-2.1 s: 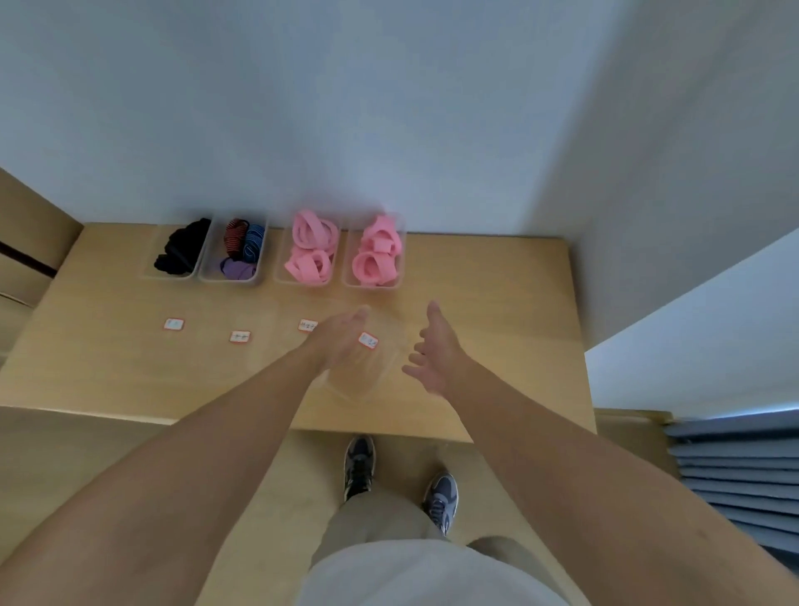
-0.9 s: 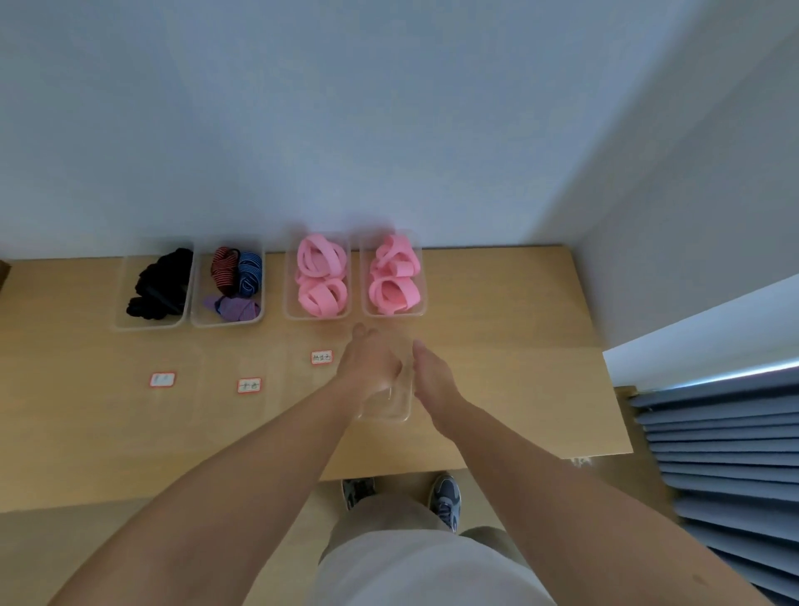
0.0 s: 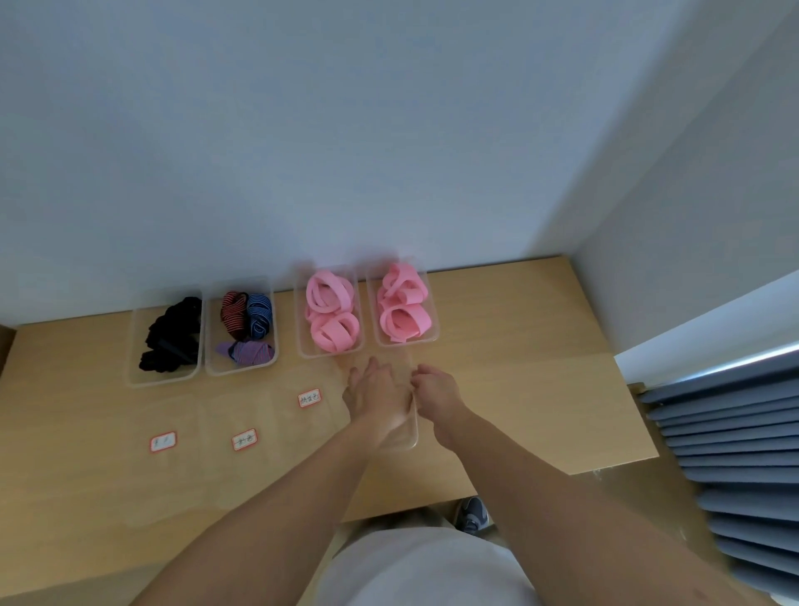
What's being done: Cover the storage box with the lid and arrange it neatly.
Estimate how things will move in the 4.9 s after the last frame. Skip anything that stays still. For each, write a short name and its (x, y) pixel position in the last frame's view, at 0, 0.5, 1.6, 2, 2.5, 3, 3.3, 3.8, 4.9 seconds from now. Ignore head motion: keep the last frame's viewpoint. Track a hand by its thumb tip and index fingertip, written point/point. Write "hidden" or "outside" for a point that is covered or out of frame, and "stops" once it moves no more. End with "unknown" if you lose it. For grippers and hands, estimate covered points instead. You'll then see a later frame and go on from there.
clear plastic lid with label: (388, 400) (388, 402) (435, 346) (411, 299) (412, 297) (408, 301) (410, 301) (405, 302) (414, 329)
clear box of pink bands: (403, 306) (403, 306) (403, 306) (403, 306) (403, 306) (406, 308) (408, 308) (404, 309) (413, 335)
left hand: (398, 393)/(393, 382) (388, 383)/(382, 369) (393, 303)/(389, 298) (387, 293)/(395, 303) (389, 295)/(378, 293) (386, 293)/(384, 300) (395, 296)/(388, 299) (374, 297)/(379, 300) (383, 313)/(377, 296)
right hand: (413, 391)/(403, 378) (413, 382)/(405, 376) (467, 331)/(470, 308) (438, 281)/(438, 265) (406, 270)/(427, 262) (402, 284)/(419, 269) (405, 287)/(420, 275) (403, 287)/(420, 273) (419, 292)/(417, 288)

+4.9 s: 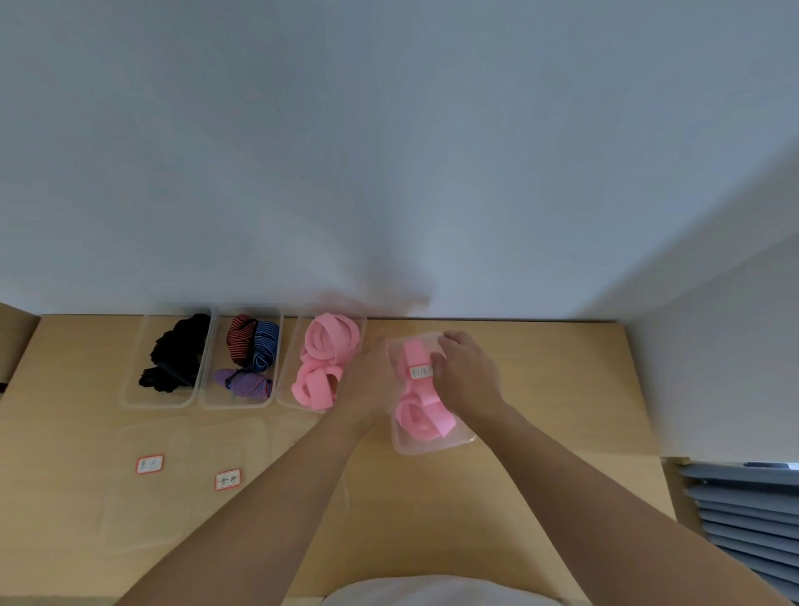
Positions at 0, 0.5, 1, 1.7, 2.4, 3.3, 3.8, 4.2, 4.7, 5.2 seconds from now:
clear plastic lid with label: (427, 391) (423, 392) (421, 391) (422, 403) (420, 403) (427, 395) (431, 374) (440, 367) (442, 365) (444, 358)
clear box of pink bands: (426, 395) (423, 399) (422, 398) (422, 408) (421, 409) (427, 400) (431, 379) (441, 371) (442, 370) (443, 363)
left hand: (395, 368)/(392, 345) (384, 358)/(386, 341) (382, 364)/(384, 377) (386, 375)/(380, 345) (429, 426)/(392, 366) (445, 455)/(416, 361) (452, 420)/(423, 353) (455, 410)/(433, 345) (450, 396)/(435, 345) (362, 411)/(370, 423)
right hand: (439, 350)/(439, 341) (459, 348)/(457, 338) (457, 347)/(447, 336) (447, 368)/(436, 345) (433, 382)/(441, 356) (418, 414)/(446, 358) (435, 382)/(444, 337) (446, 376)/(457, 335) (449, 377)/(457, 335) (428, 386)/(441, 365)

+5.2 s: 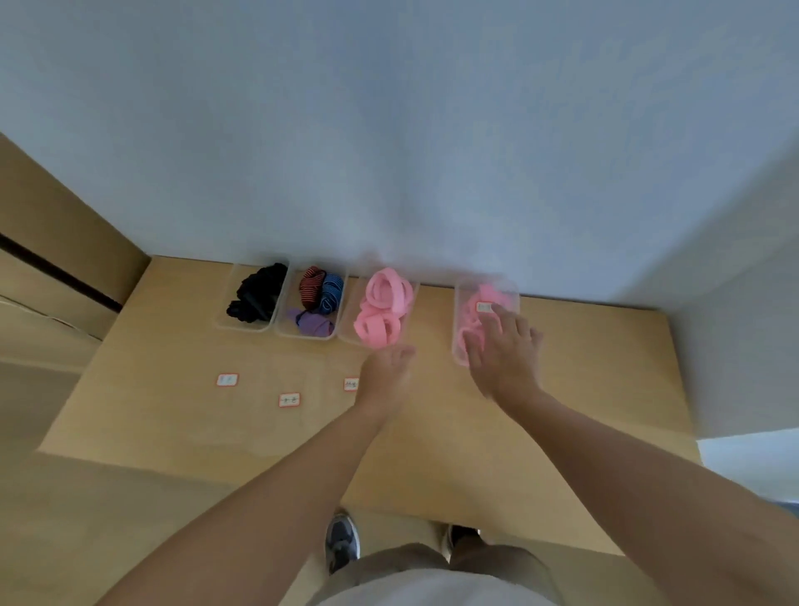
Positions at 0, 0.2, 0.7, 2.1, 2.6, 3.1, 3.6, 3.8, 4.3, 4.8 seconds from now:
clear plastic lid with label: (352, 400) (352, 400) (349, 406) (378, 319) (378, 316) (382, 308) (381, 327) (381, 326) (395, 348) (394, 353)
clear box of pink bands: (382, 309) (382, 309) (382, 309) (382, 309) (382, 309) (382, 309) (386, 311) (388, 313) (395, 326) (396, 337)
left hand: (411, 349)/(416, 363) (335, 372)/(348, 400) (333, 416)/(336, 424) (333, 323)/(338, 317) (358, 305)/(344, 304) (364, 293)/(348, 296) (364, 290)/(358, 289) (364, 286)/(358, 294) (362, 312)/(357, 320) (360, 311)/(360, 321)
right hand: (471, 336)/(484, 322) (426, 378)/(417, 396) (376, 408)/(374, 416) (390, 339)/(396, 338) (387, 325)/(416, 288) (364, 304)/(396, 284) (375, 300)/(404, 280) (383, 297)/(421, 279) (413, 314)/(423, 331) (432, 321)/(427, 338)

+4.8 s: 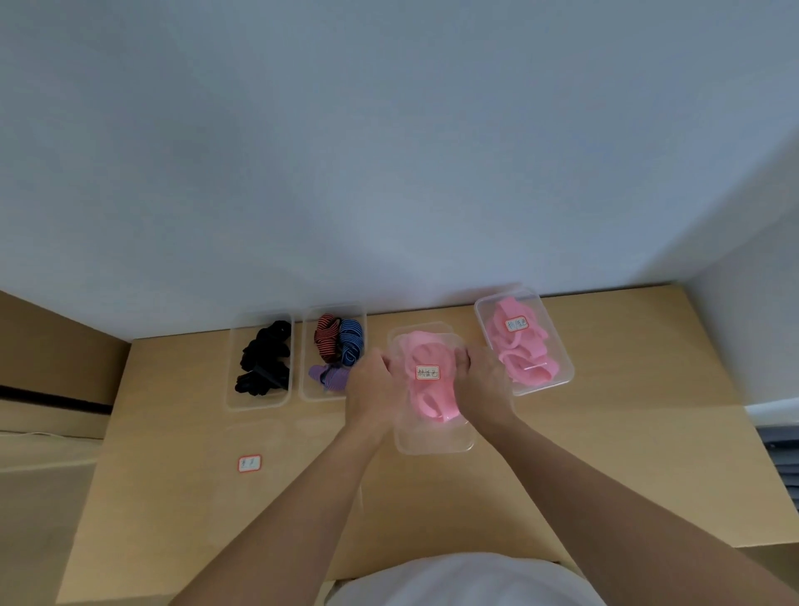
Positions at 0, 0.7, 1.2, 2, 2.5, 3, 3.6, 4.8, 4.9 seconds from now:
clear plastic lid with label: (431, 391) (430, 375) (429, 375) (427, 372) (423, 367) (416, 357) (424, 399) (429, 391) (430, 391)
clear box of pink bands: (431, 375) (431, 378) (430, 378) (429, 376) (427, 371) (421, 362) (427, 400) (430, 394) (431, 394)
left hand: (389, 358)/(391, 369) (405, 367)/(393, 360) (410, 383)/(399, 378) (425, 429)/(395, 371) (430, 434)/(397, 368) (419, 419)/(396, 401) (425, 453)/(404, 456) (419, 389)/(402, 395) (421, 389)/(403, 401)
right hand: (464, 349)/(463, 369) (461, 333)/(457, 348) (426, 431)/(425, 340) (448, 430)/(431, 350) (454, 416)/(441, 345) (452, 400)/(440, 344) (466, 439)/(441, 369) (451, 402)/(459, 383) (451, 404)/(463, 393)

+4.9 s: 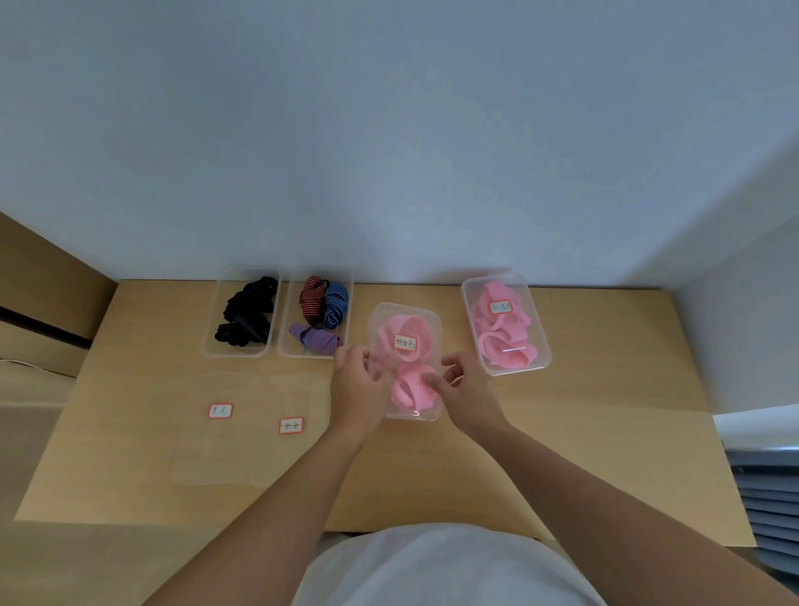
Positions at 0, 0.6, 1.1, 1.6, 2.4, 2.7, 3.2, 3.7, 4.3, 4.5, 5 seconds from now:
left hand: (397, 356)/(378, 366) (396, 353)/(377, 366) (395, 351)/(361, 328) (394, 354)/(367, 319) (401, 343)/(372, 312) (394, 340)/(375, 307) (392, 338)/(381, 309) (388, 344)/(381, 318) (366, 375)/(369, 388) (368, 396)/(371, 406) (403, 402)/(357, 375)
right hand: (425, 375)/(438, 366) (440, 410)/(425, 377) (425, 407)/(436, 332) (388, 400)/(423, 327) (408, 353)/(436, 319) (406, 341)/(441, 306) (404, 338)/(438, 316) (402, 347)/(433, 315) (403, 350)/(426, 315) (404, 353)/(426, 316) (406, 353)/(435, 325)

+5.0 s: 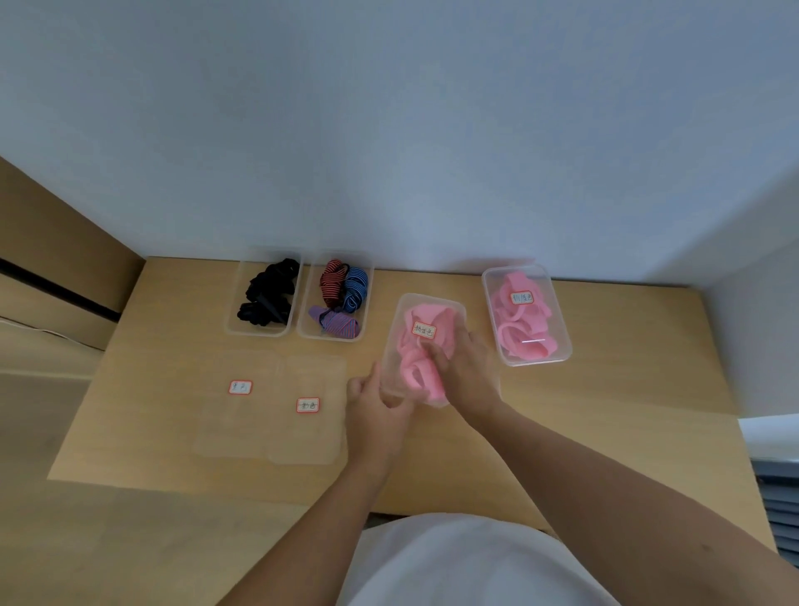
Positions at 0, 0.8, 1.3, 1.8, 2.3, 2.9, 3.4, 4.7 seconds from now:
clear plastic lid with label: (423, 347) (426, 348) (425, 346) (423, 345) (417, 344) (416, 342) (419, 331) (426, 303)
clear box of pink bands: (424, 352) (427, 353) (427, 350) (424, 349) (418, 348) (416, 346) (419, 334) (427, 309)
left hand: (420, 387)/(374, 359) (450, 395)/(367, 364) (442, 402)/(365, 360) (409, 387)/(365, 353) (409, 383)/(365, 351) (403, 382)/(369, 358) (401, 355)/(370, 342) (278, 407)/(279, 423)
right hand: (424, 339)/(454, 313) (450, 362)/(457, 312) (446, 378)/(456, 315) (423, 363)/(457, 310) (402, 351)/(422, 305) (397, 352)/(414, 308) (398, 336)/(416, 294) (330, 396)/(332, 398)

